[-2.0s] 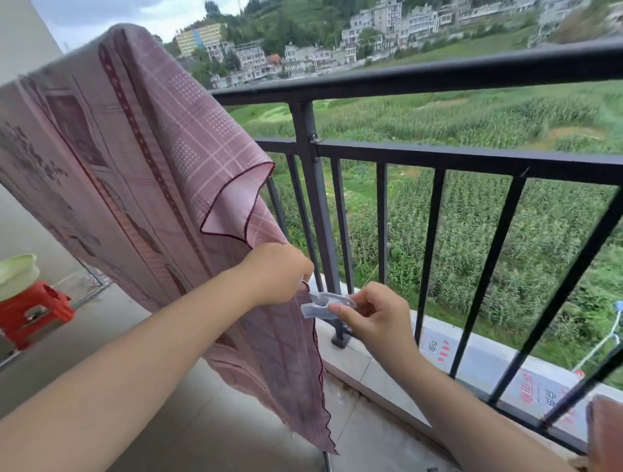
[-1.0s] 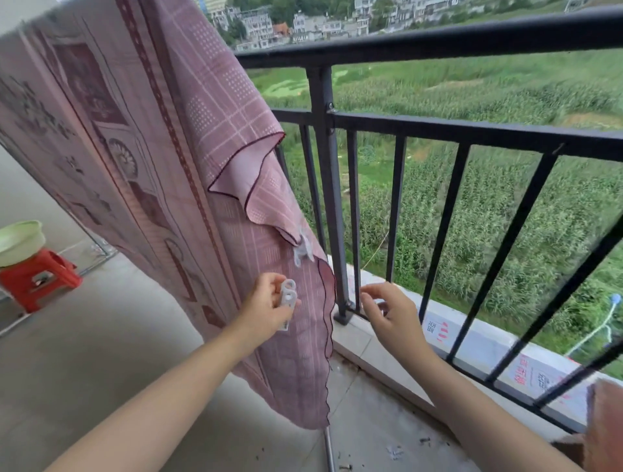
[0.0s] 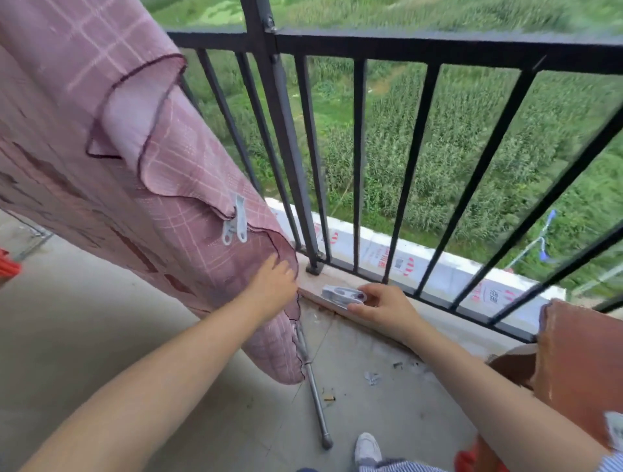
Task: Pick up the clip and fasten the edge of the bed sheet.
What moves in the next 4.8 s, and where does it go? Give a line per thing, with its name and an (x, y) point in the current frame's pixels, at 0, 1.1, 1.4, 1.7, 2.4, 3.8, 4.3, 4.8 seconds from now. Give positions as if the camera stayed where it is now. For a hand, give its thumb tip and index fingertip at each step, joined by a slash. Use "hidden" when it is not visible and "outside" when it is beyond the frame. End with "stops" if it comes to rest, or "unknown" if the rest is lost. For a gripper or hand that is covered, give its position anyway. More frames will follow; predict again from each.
pale gray plastic clip: (344, 297) (356, 319) (351, 309) (329, 312) hidden hidden hidden hidden
pale gray plastic clip: hidden hidden hidden hidden hidden hidden outside (161, 377)
pale gray plastic clip: hidden hidden hidden hidden hidden outside outside (107, 348)
pink patterned bed sheet: (127, 175) (220, 206) (224, 203) (209, 203) (144, 91) stops
left hand: (278, 286)/(286, 278) (285, 259)/(287, 255) (307, 270)/(309, 272) (297, 282)/(300, 287) (302, 324)/(325, 305) outside outside (114, 358)/(115, 346)
right hand: (345, 302)/(350, 301) (358, 323)/(362, 321) (353, 315)/(360, 309) (338, 314)/(345, 315) (368, 372)/(384, 341) unknown

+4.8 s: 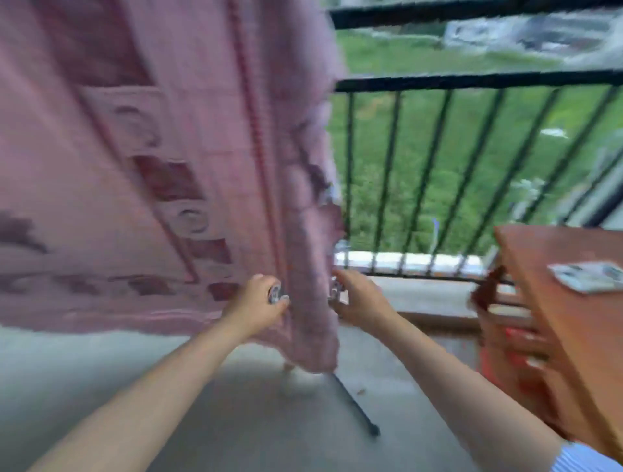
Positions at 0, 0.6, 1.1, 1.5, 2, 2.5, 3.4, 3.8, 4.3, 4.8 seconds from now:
pale gray plastic clip: (336, 289) outside outside hidden hidden hidden hidden hidden hidden hidden
pale gray plastic clip: (275, 293) outside outside hidden hidden hidden outside outside outside outside
pink patterned bed sheet: (165, 175) (165, 175) (165, 175) (165, 175) (165, 175) outside outside outside outside outside
left hand: (289, 294)/(276, 294) outside outside outside outside outside outside outside outside outside
right hand: (331, 294)/(328, 275) outside outside outside outside outside outside outside outside outside

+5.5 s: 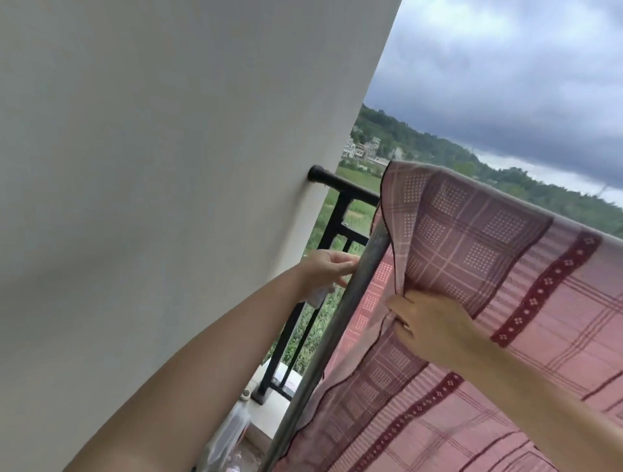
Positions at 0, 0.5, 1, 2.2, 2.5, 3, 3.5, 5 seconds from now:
pale gray plastic clip: hidden hidden hidden hidden (372, 258) (340, 273) (338, 264) (339, 251)
pale gray plastic clip: (318, 297) hidden hidden hidden hidden hidden hidden (259, 387)
pink patterned bed sheet: (467, 336) (482, 332) (478, 341) (449, 339) (465, 348) (457, 337) (449, 342) (394, 370)
left hand: (362, 263)/(367, 272) (351, 248)/(347, 259) (336, 280)/(348, 286) (337, 289)/(336, 295) (337, 287)/(331, 294) (330, 284)/(329, 292) (314, 284)/(313, 277) (258, 407)/(254, 385)
right hand: (387, 325)/(382, 306) (379, 301)/(372, 306) (373, 294)/(353, 263) (386, 282)/(399, 284) (376, 271)/(358, 232) (331, 269)/(339, 256) (340, 257)/(321, 253) (300, 338)/(301, 342)

